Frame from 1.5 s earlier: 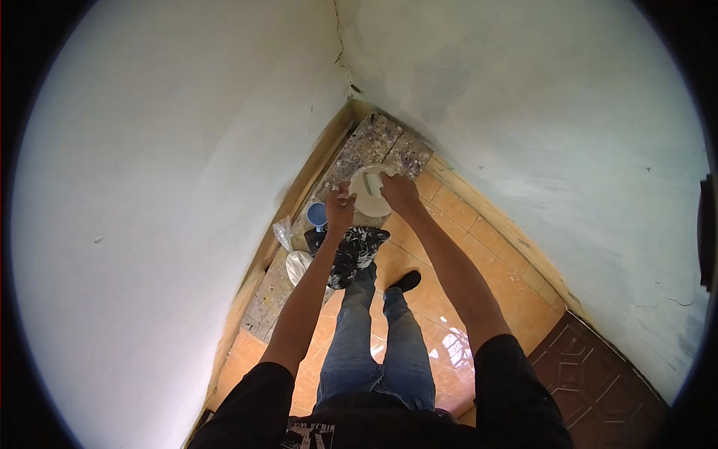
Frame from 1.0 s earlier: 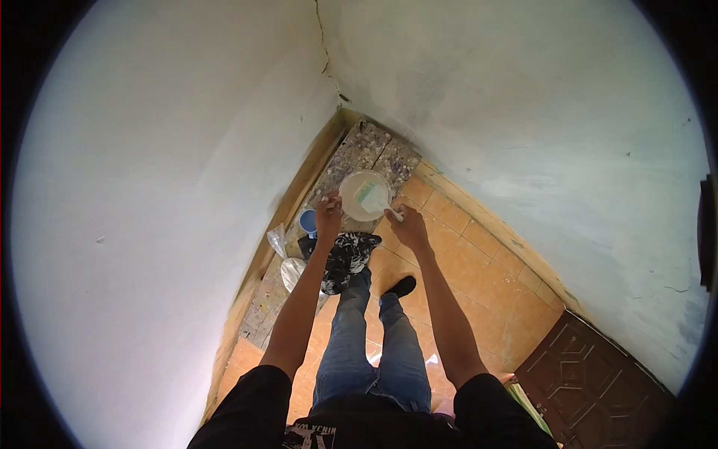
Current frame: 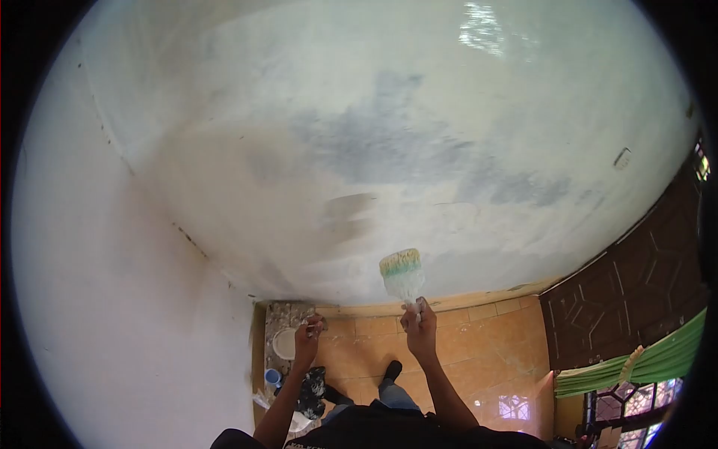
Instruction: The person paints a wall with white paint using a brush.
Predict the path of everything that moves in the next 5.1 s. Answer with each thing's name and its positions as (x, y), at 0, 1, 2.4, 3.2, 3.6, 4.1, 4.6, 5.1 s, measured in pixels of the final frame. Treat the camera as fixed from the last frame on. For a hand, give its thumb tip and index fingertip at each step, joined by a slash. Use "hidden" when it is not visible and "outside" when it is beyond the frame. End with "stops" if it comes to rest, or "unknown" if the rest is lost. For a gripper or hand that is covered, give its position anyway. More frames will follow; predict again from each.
wide paintbrush with white handle: (404, 278) (461, 163) (465, 194) (467, 201) (467, 188) (485, 179) (485, 180) (497, 185)
small white cigarette: hidden (380, 280) (388, 273) (415, 266) (414, 266) (419, 267) (420, 265) (435, 259)
left hand: (320, 324)/(320, 321) (390, 279)/(389, 275) (397, 272)/(396, 269) (421, 266)/(419, 263) (421, 267)/(420, 263) (425, 267)/(424, 264) (428, 266)/(426, 263) (443, 259)/(440, 258)
right hand: (410, 304)/(406, 309) (464, 194)/(454, 212) (466, 219)/(457, 238) (468, 220)/(463, 236) (470, 213)/(463, 231) (487, 204)/(479, 223) (488, 203)/(480, 220) (500, 207)/(494, 225)

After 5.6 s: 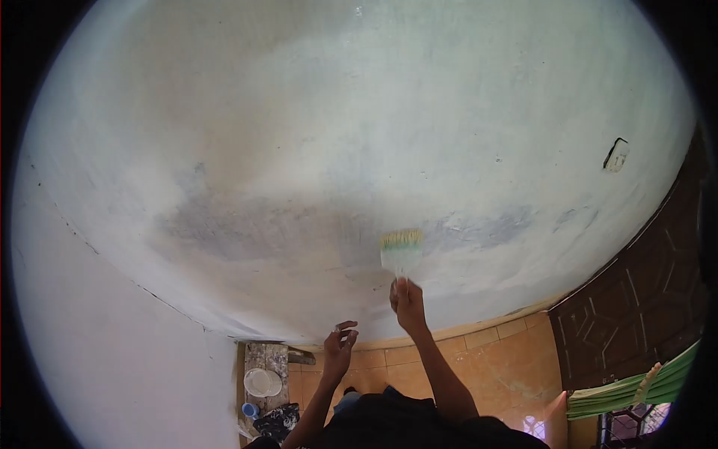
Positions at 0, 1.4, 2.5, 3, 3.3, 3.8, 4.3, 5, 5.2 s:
wide paintbrush with white handle: (402, 254) (355, 227) (320, 248) (306, 263) (287, 245) (276, 229) (270, 218) (286, 253) (278, 269)
small white cigarette: (348, 329) (322, 329) (290, 317) (286, 329) (273, 325) (246, 317) (251, 326) (253, 326) (247, 322)
left hand: (354, 332)/(355, 326) (328, 332)/(330, 328) (295, 319)/(290, 304) (291, 329)/(279, 311) (279, 327)/(268, 309) (250, 320)/(242, 300) (253, 328)/(249, 309) (256, 328)/(251, 308) (250, 324)/(243, 303)
right hand: (402, 278)/(399, 297) (359, 262)/(357, 285) (321, 275)/(323, 295) (308, 282)/(312, 299) (290, 281)/(294, 301) (276, 270)/(277, 291) (269, 258)/(269, 281) (284, 278)/(285, 298) (276, 292)/(278, 312)

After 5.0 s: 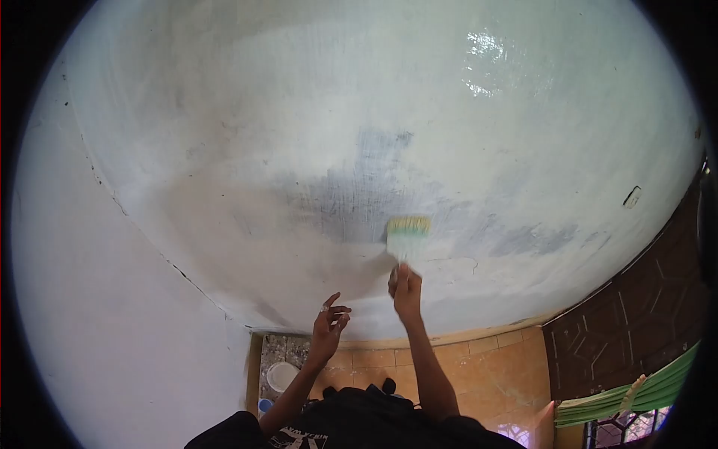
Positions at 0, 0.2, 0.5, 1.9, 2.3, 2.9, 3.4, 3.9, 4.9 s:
wide paintbrush with white handle: (407, 240) (402, 255) (399, 225) (391, 240) (400, 211) (387, 256) (397, 261) (410, 267) (451, 246)
small white cigarette: (341, 314) (334, 311) (330, 304) (334, 301) (323, 300) (336, 306) (337, 309) (349, 311) (397, 307)
left hand: (346, 317)/(338, 296) (340, 313)/(330, 290) (336, 307)/(325, 282) (339, 306)/(329, 279) (328, 304)/(318, 279) (339, 310)/(330, 285) (343, 312)/(334, 288) (353, 315)/(346, 291) (402, 311)/(394, 288)
right hand: (404, 264)/(398, 285) (400, 277)/(394, 298) (397, 254)/(391, 276) (388, 265)/(384, 285) (395, 244)/(389, 269) (385, 277)/(381, 295) (390, 282)/(383, 301) (409, 282)/(403, 300) (452, 270)/(444, 289)

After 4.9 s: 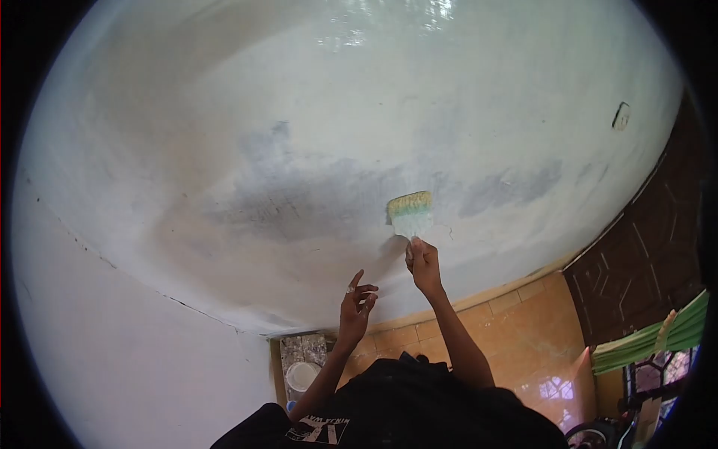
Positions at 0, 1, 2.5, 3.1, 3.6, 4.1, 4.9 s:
wide paintbrush with white handle: (411, 217) (428, 250) (471, 206) (470, 207) (487, 208) (501, 210) (534, 191)
small white cigarette: (369, 293) (393, 284) (429, 283) (418, 295) (416, 308) (439, 296) (486, 263)
left hand: (374, 296)/(362, 273) (399, 285)/(387, 267) (435, 285)/(420, 266) (424, 297)/(411, 277) (422, 311)/(410, 290) (445, 298)/(432, 279) (492, 264)/(478, 247)
right hand: (416, 243)/(414, 265) (438, 263)/(438, 282) (480, 235)/(473, 258) (474, 233)/(470, 254) (488, 232)/(481, 254) (503, 232)/(498, 251) (539, 215)/(534, 235)

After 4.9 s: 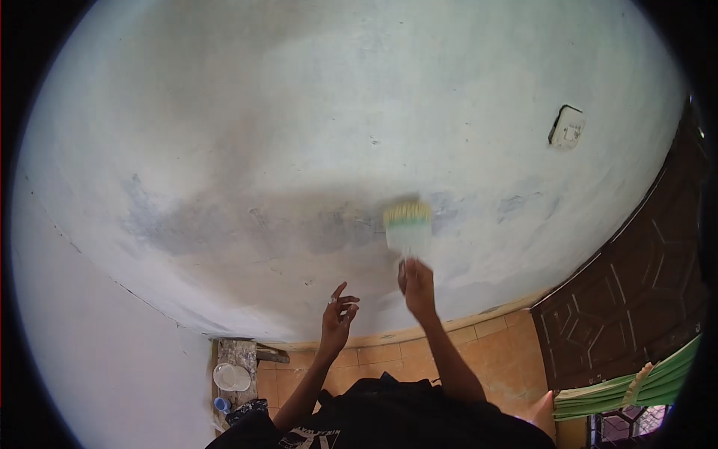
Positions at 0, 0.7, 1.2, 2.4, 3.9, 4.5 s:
wide paintbrush with white handle: (408, 230) (418, 236) (425, 229) (413, 262) (426, 241) (453, 209)
small white cigarette: (350, 304) (366, 298) (376, 304) (374, 309) (350, 321) (367, 314)
left hand: (355, 306)/(344, 285) (371, 303)/(355, 279) (380, 307)/(366, 284) (379, 310)/(367, 291) (355, 324)/(351, 303) (372, 317)/(366, 297)
right hand: (408, 260)/(404, 282) (418, 260)/(414, 279) (427, 253)/(418, 271) (414, 280)/(412, 300) (421, 269)/(411, 289) (447, 239)/(440, 260)

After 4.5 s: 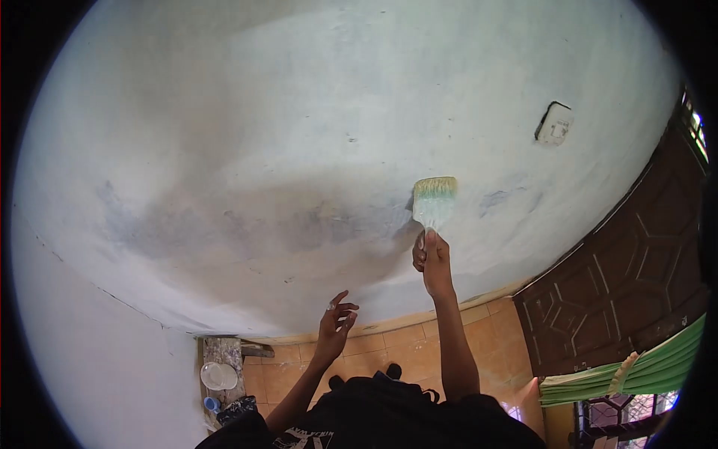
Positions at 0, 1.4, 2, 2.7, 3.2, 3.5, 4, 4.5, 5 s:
wide paintbrush with white handle: (434, 204) (464, 226) (457, 222) (433, 232) (432, 240) (441, 223) (468, 212) (467, 207) (436, 203)
small white cigarette: (349, 311) (411, 297) (394, 303) (401, 300) (397, 300) (395, 304) (403, 299) (408, 299) (397, 290)
left hand: (354, 314)/(347, 294) (415, 299)/(407, 283) (401, 301)/(390, 289) (407, 301)/(399, 289) (403, 300)/(396, 289) (400, 304)/(393, 293) (407, 300)/(401, 288) (413, 299)/(406, 288) (402, 290)/(394, 277)
right hand: (428, 235)/(421, 256) (474, 251)/(461, 256) (457, 249)/(446, 263) (437, 252)/(433, 270) (435, 258)/(433, 277) (447, 253)/(441, 274) (469, 238)/(461, 259) (472, 238)/(463, 258) (449, 234)/(442, 254)

